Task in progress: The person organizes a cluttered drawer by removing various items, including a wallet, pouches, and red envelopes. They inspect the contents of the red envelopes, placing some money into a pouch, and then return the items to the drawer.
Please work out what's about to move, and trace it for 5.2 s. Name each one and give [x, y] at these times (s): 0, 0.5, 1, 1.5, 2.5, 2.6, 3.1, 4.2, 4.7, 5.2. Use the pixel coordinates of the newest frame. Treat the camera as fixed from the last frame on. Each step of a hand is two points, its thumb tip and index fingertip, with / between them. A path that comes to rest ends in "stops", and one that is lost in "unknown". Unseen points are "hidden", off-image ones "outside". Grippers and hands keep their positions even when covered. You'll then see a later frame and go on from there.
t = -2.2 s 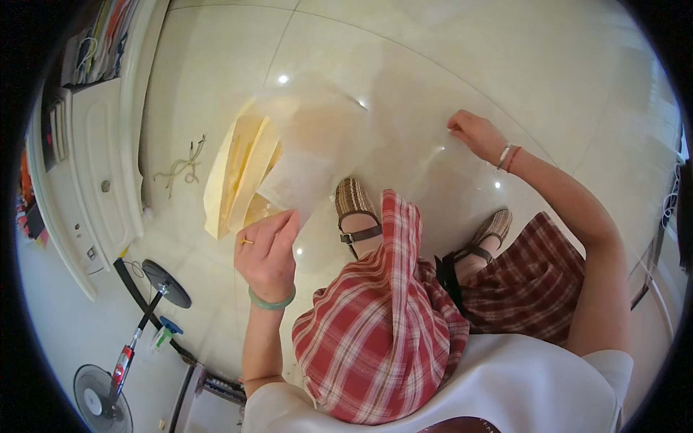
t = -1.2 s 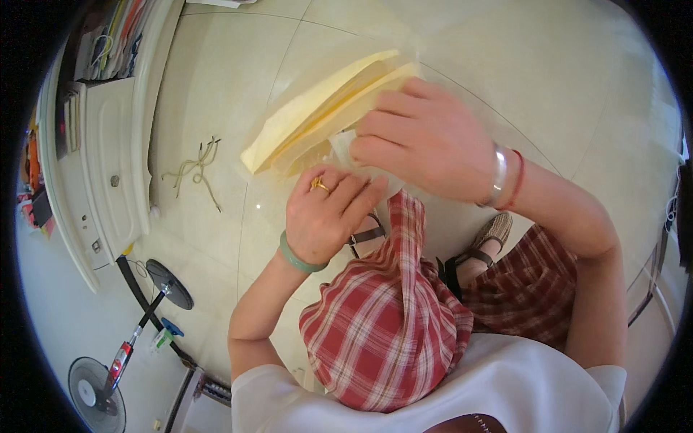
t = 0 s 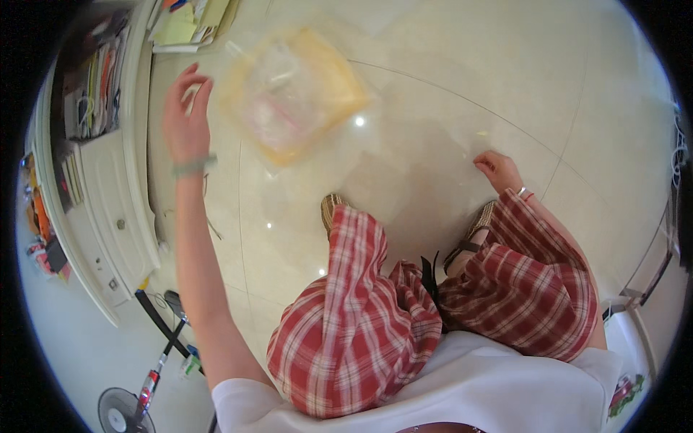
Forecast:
clear plastic bag with yellow envelopes: [292, 95] [273, 85] [328, 133] [332, 163] [337, 160] [337, 159] [340, 157] [353, 156] [354, 153] [349, 144]
left hand: [207, 80]/[203, 75] [209, 41]/[208, 43] [309, 170]/[317, 156] [343, 254]/[349, 224] [345, 240]/[375, 216] [347, 239]/[377, 214] [356, 238]/[385, 215] [373, 230]/[392, 208] [373, 229]/[392, 209] [378, 229]/[398, 207]
right hand: [478, 164]/[477, 160] [482, 137]/[484, 131] [481, 160]/[484, 156] [463, 159]/[465, 155] [461, 177]/[465, 174] [457, 184]/[460, 181] [465, 154]/[465, 151] [461, 178]/[462, 165] [470, 154]/[473, 151] [413, 185]/[397, 179]

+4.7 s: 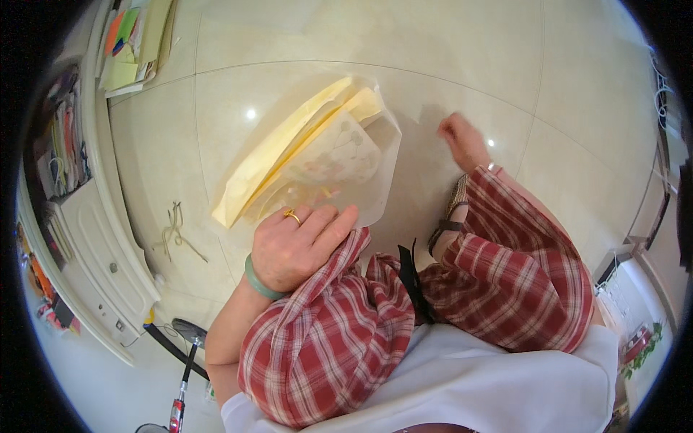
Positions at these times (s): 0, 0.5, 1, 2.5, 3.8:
clear plastic bag with yellow envelopes: [312, 155] [294, 150] [279, 151] [215, 129] [110, 131]
left hand: [335, 233]/[350, 210] [342, 232]/[357, 206] [330, 242]/[318, 213] [149, 150]/[145, 153] [128, 188]/[121, 137]
right hand: [441, 132]/[443, 128] [363, 184]/[341, 182] [317, 25]/[309, 34] [207, 44]/[219, 47] [183, 35]/outside

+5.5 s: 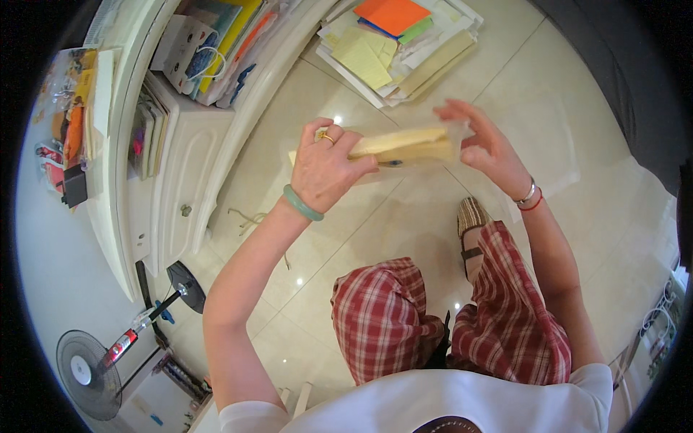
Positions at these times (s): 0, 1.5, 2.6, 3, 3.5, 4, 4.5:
clear plastic bag with yellow envelopes: [392, 149] [355, 104] [348, 112] stops
bunch of beige cords: [251, 222] [251, 222] [293, 271] [369, 383] [369, 367] [383, 417] [276, 417]
empty translucent plastic folder: [547, 146] [547, 146] [547, 146] [547, 146] [547, 146] [410, 203] [344, 320]
left hand: [367, 169]/[364, 161] [420, 260]/[423, 203] [305, 274]/[308, 273] [426, 367]/[440, 359] [431, 354]/[445, 350] [442, 391]/[460, 390] [310, 394]/[323, 374]
right hand: [457, 151]/[452, 103] [421, 117]/[423, 103] [479, 184]/[461, 187] [513, 190]/[497, 189] [513, 167]/[508, 165] [442, 192]/[442, 180] [415, 388]/[418, 363]

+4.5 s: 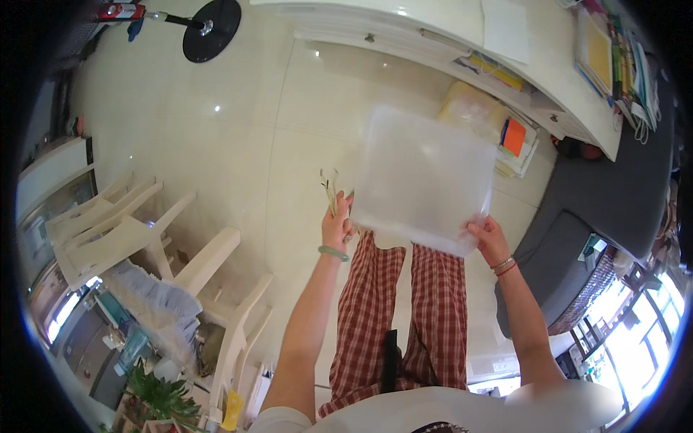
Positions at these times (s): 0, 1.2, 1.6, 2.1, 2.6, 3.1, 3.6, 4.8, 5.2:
bunch of beige cords: [331, 195] [435, 123] [505, 99] [486, 103] [450, 90] [424, 82] [410, 66] [442, 155] [442, 155]
empty translucent plastic folder: [424, 179] [470, 133] [503, 94] [477, 114] [490, 127] stops
small coin packets: hidden outside outside outside outside outside outside [416, 97] [403, 105]
white wooden drawer: [374, 40] hidden hidden hidden hidden hidden [418, 62] [393, 113] [393, 113]
left hand: [342, 199]/[343, 194] [433, 131]/[438, 146] [499, 140]/[485, 133] [410, 44]/[412, 53] outside outside outside [415, 97]/[415, 106] [403, 105]/[403, 113]
right hand: [471, 226]/[469, 220] [494, 154]/[500, 153] [497, 97]/[480, 104] [473, 96]/[462, 99] [407, 55]/[407, 60] [416, 73]/[405, 74] [404, 56]/[398, 59] [466, 154]/[468, 151] [414, 97]/[416, 93]

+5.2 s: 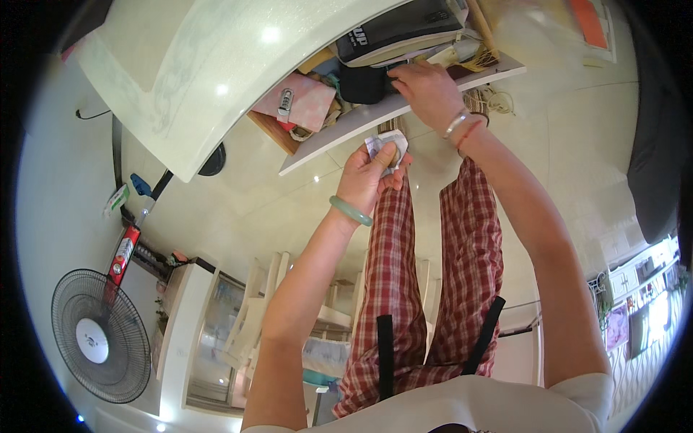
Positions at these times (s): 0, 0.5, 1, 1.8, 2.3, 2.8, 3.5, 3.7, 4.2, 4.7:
small coin packets: [387, 152] [370, 163] [371, 162] [360, 167] [361, 178] [363, 169] [373, 164] stops
small black pouch with triangle logo: [363, 84] [363, 84] [363, 84] [357, 81] [326, 109] [338, 89] stops
black zip wallet: [397, 75] [397, 75] [393, 78] [377, 77] [377, 77] [377, 77] [363, 80] [375, 76] [385, 70] [385, 70]
flat white plastic sleeve: hidden hidden hidden hidden hidden hidden [450, 44] [450, 44] [446, 41] [459, 56]
left hand: [388, 143]/[399, 145] [372, 155]/[382, 155] [372, 152]/[383, 151] [361, 158]/[372, 155] [362, 168]/[373, 167] [364, 160]/[375, 158] [373, 156]/[384, 153] stops
right hand: [396, 86]/[394, 74] [423, 96]/[426, 95] [398, 75]/[420, 64] [355, 88]/[374, 92] [347, 124]/[354, 111] [430, 60]/[434, 53] [366, 77]/[377, 62] [390, 55]/[397, 51] [466, 51]/[456, 34] [483, 72]/[489, 64]

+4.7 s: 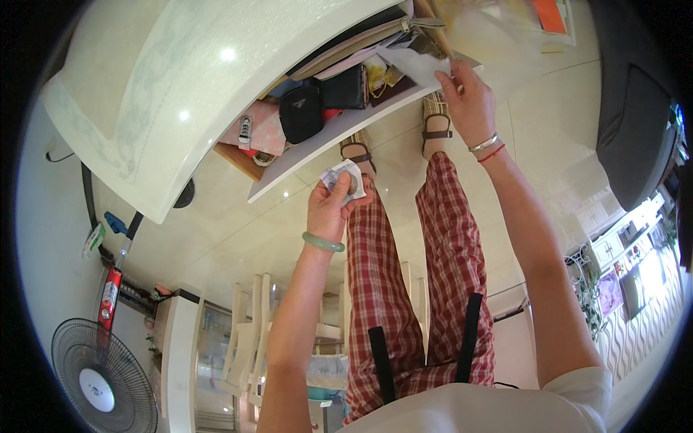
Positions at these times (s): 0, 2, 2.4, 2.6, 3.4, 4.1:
small coin packets: [343, 181] [337, 191] [338, 190] [332, 186] [331, 181] [328, 189]
large black zippered bag with white lettering: [351, 43] [337, 49] [334, 50] [344, 47] stops
left hand: [343, 173]/[354, 171] [334, 185]/[346, 182] [334, 181]/[346, 179] [329, 179]/[341, 176] [327, 174]/[340, 171] [324, 181]/[336, 178]
right hand: [442, 78]/[447, 69] [356, 24]/[360, 26] [355, 30]/[361, 41] [367, 61]/[382, 54] [347, 84]/[368, 80] [347, 94]/[369, 76]

